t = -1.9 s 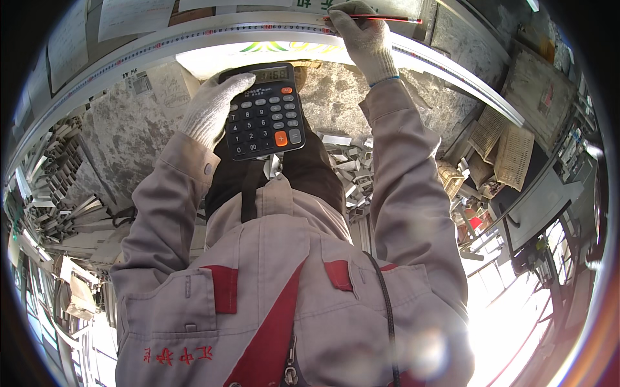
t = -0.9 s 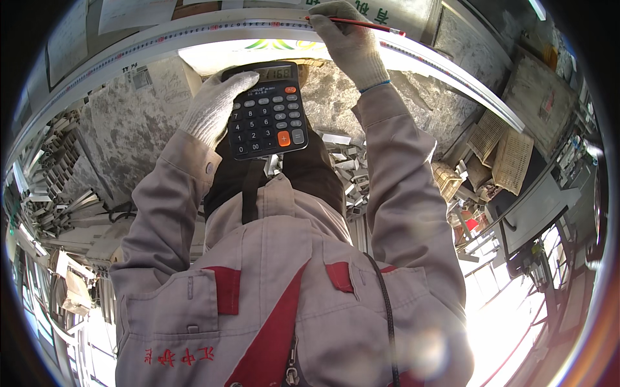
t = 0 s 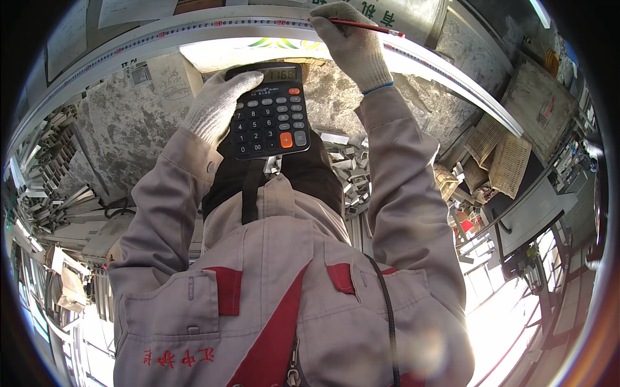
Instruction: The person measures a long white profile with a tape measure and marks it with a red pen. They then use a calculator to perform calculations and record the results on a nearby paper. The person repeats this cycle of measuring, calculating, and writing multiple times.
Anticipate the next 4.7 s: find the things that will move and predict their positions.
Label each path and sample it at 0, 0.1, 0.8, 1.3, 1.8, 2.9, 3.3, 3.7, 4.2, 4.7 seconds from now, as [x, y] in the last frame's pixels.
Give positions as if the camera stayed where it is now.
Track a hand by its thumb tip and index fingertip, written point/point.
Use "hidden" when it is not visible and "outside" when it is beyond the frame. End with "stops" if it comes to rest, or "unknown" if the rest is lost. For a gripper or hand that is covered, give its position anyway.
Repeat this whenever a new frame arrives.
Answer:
red pencil: [356, 24] [356, 24] [357, 24] [357, 25] [360, 29] [363, 37] [378, 113] [325, 165] [314, 169] [303, 169]
left hand: [259, 76]/[259, 70] [260, 76]/[260, 70] [259, 78]/[260, 73] [259, 80]/[257, 75] [255, 79]/[256, 76] [249, 80]/[250, 80] [245, 75]/[251, 74] [250, 71]/[254, 68] [257, 70]/[260, 66] [263, 68]/[266, 65]
right hand: [314, 21]/[316, 18] [314, 21]/[317, 18] [315, 20]/[317, 18] [314, 20]/[317, 17] [317, 20]/[317, 16] [322, 22]/[324, 17] [337, 71]/[329, 61] [304, 132]/[296, 134] [292, 140]/[289, 141] [288, 145]/[277, 144]

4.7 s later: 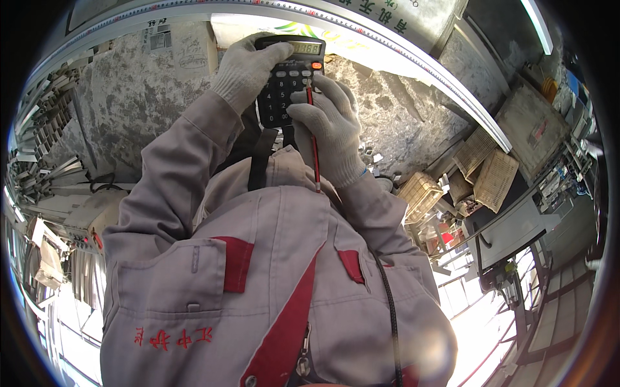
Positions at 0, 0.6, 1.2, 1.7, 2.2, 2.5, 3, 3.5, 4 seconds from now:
black desktop calculator: [287, 81] [282, 79] [287, 85] [305, 92] [308, 99] [303, 91] [306, 93] [309, 98] [316, 98]
red pencil: [314, 138] [344, 139] [356, 143] [424, 134] [434, 88] [427, 64] [408, 38] [407, 31] [408, 29]
left hand: [289, 47]/[289, 46] [278, 42]/[280, 41] [284, 51]/[284, 49] [305, 59]/[303, 58] [308, 64]/[305, 59] [302, 55]/[299, 54] [307, 59]/[305, 59] [311, 65]/[311, 66] [316, 68]/[315, 68]
right hand: [302, 117]/[296, 110] [323, 111]/[323, 110] [340, 116]/[337, 113] [406, 96]/[403, 80] [408, 66]/[409, 58] [397, 47]/[393, 43] [372, 27]/[370, 25] [370, 21]/[368, 22] [371, 20]/[369, 22]

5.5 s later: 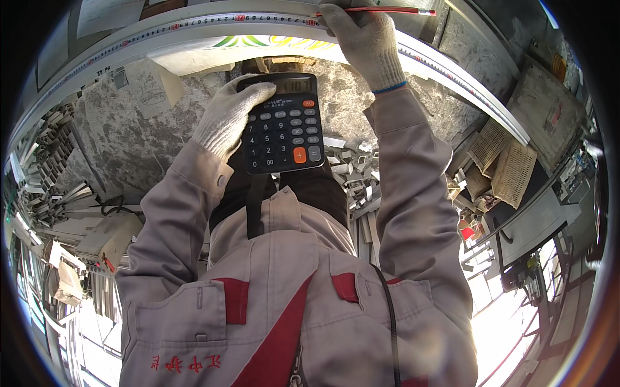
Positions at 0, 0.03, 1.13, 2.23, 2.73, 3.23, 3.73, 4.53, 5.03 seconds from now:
black desktop calculator: [282, 123] [282, 123] [281, 125] [281, 126] [281, 126] [280, 126] [273, 125] [255, 119] [264, 115]
red pencil: [378, 9] [378, 9] [375, 9] [373, 9] [373, 9] [372, 10] [380, 16] [377, 151] [343, 187]
left hand: [273, 86]/[276, 84] [274, 86]/[276, 84] [274, 87]/[276, 87] [275, 89]/[277, 89] [274, 89]/[277, 88] [273, 88]/[275, 89] [264, 87]/[267, 87] [239, 83]/[245, 76] [251, 75]/[255, 69]
right hand: [326, 9]/[326, 11] [326, 9]/[326, 11] [324, 10]/[326, 10] [323, 9]/[325, 10] [321, 9]/[323, 9] [320, 10]/[323, 10] [327, 5]/[327, 2] [348, 112]/[341, 100] [319, 153]/[311, 145]

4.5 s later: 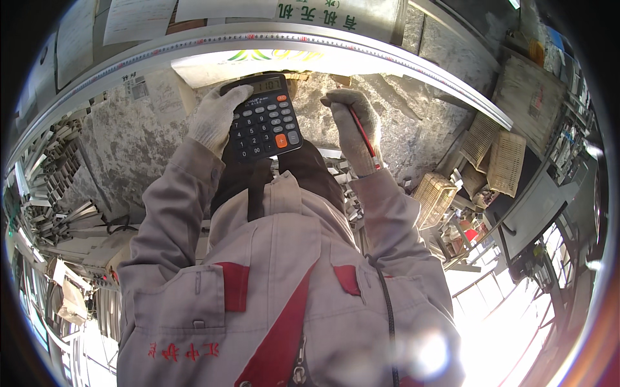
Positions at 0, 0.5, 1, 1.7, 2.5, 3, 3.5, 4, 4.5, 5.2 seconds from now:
black desktop calculator: [262, 116] [269, 111] [273, 109] [278, 100] [273, 102] [271, 106] [269, 102] [274, 96] [277, 99] [285, 105]
red pencil: [362, 134] [336, 159] [316, 165] [300, 173] [341, 156] [394, 81] [377, 48] [377, 39] [382, 38] [373, 32]
left hand: [249, 86]/[253, 83] [259, 79]/[261, 76] [266, 75]/[267, 73] [269, 65]/[271, 65] [263, 69]/[263, 69] [261, 72]/[260, 73] [260, 68]/[258, 69] [267, 62]/[265, 63] [270, 66]/[267, 66] [277, 74]/[275, 71]
right hand: [335, 105]/[328, 95] [315, 134]/[308, 126] [296, 141]/[291, 134] [276, 154]/[272, 152] [326, 126]/[317, 124] [360, 58]/[354, 46] [343, 40]/[340, 36] [343, 34]/[340, 35] [348, 32]/[346, 33] [334, 32]/[334, 33]

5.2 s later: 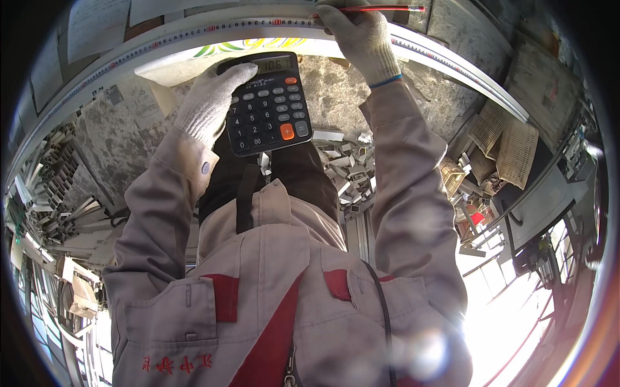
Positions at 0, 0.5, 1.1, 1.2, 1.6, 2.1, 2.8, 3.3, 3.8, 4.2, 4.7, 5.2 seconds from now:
black desktop calculator: [265, 104] [266, 115] [268, 118] [268, 118] [268, 117] [266, 116] [260, 117] [259, 121] [253, 119] [239, 122] [230, 129] [245, 115]
red pencil: [372, 9] [365, 5] [363, 6] [363, 6] [362, 6] [362, 7] [349, 23] [351, 25] [359, 20] [396, 88] [361, 199] [339, 206]
left hand: [252, 68]/[253, 62] [253, 77]/[257, 77] [256, 84]/[258, 79] [256, 84]/[259, 79] [256, 79]/[261, 82] [254, 82]/[258, 76] [246, 81]/[252, 82] [245, 85]/[250, 84] [238, 83]/[244, 81] [222, 90]/[228, 87] [212, 91]/[221, 85] [222, 73]/[230, 64]
right hand: [321, 11]/[321, 11] [314, 10]/[316, 9] [312, 9]/[314, 8] [312, 9]/[315, 9] [312, 9]/[315, 8] [312, 10]/[315, 9] [302, 14]/[303, 10] [303, 13]/[303, 9] [308, 10]/[306, 5] [359, 50]/[352, 40] [334, 156]/[326, 142] [311, 169]/[304, 175]

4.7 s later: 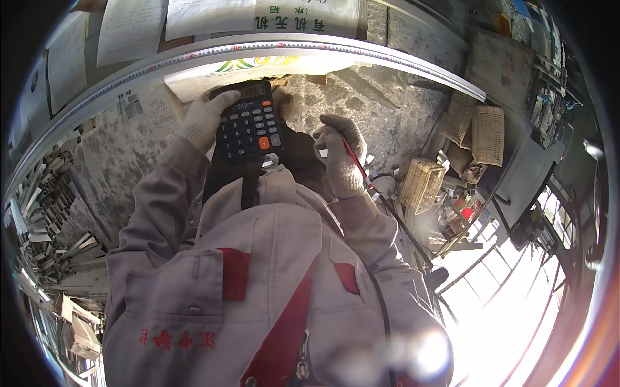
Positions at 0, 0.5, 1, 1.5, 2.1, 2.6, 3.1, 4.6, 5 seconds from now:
black desktop calculator: [248, 121] [264, 104] [309, 104] [325, 104] [315, 96] [295, 97] [275, 99] [281, 102] [284, 102]
red pencil: [354, 158] [339, 153] [373, 146] [376, 149] [349, 156] [333, 156] [353, 144] [380, 52] [376, 43]
left hand: [236, 90]/[240, 90] [251, 72]/[252, 70] [300, 70]/[298, 70] [321, 70]/[317, 69] [314, 71]/[311, 68] [288, 66]/[287, 64] [259, 67]/[259, 67] [271, 70]/[270, 72] [276, 71]/[271, 74]
right hand: [329, 129]/[322, 119] [316, 131]/[314, 128] [350, 124]/[355, 127] [357, 132]/[360, 130] [331, 146]/[332, 146] [318, 141]/[317, 145] [331, 121]/[331, 124] [352, 48]/[348, 46] [347, 40]/[343, 37]

